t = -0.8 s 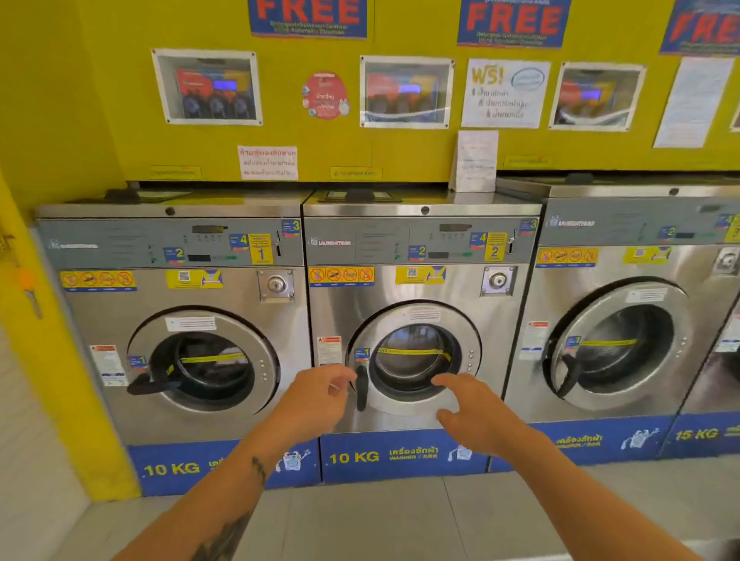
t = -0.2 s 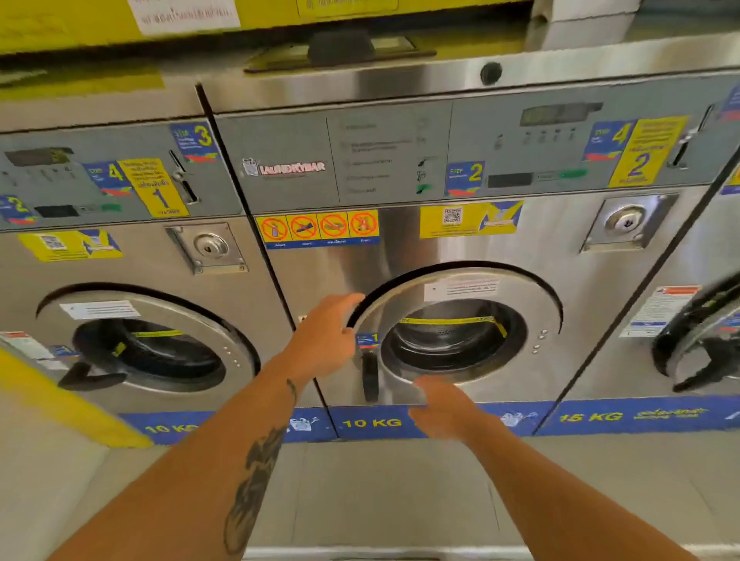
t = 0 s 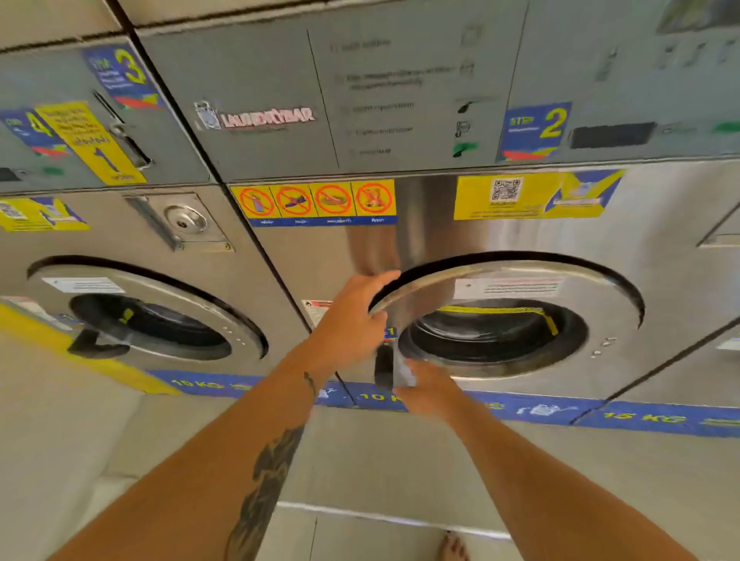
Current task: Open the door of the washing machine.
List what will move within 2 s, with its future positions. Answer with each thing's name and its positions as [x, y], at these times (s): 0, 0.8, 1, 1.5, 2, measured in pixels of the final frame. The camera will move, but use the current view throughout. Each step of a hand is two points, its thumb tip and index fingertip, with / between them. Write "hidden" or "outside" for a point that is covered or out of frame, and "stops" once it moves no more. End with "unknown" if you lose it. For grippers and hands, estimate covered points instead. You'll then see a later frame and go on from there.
round steel washing machine door: [497, 324] [514, 392] [537, 437] [671, 486] outside
left hand: [379, 316]/[396, 278] [419, 440]/[462, 402] [455, 501]/[564, 510] outside outside
right hand: [397, 389]/[406, 366] [428, 521]/[440, 505] outside outside outside

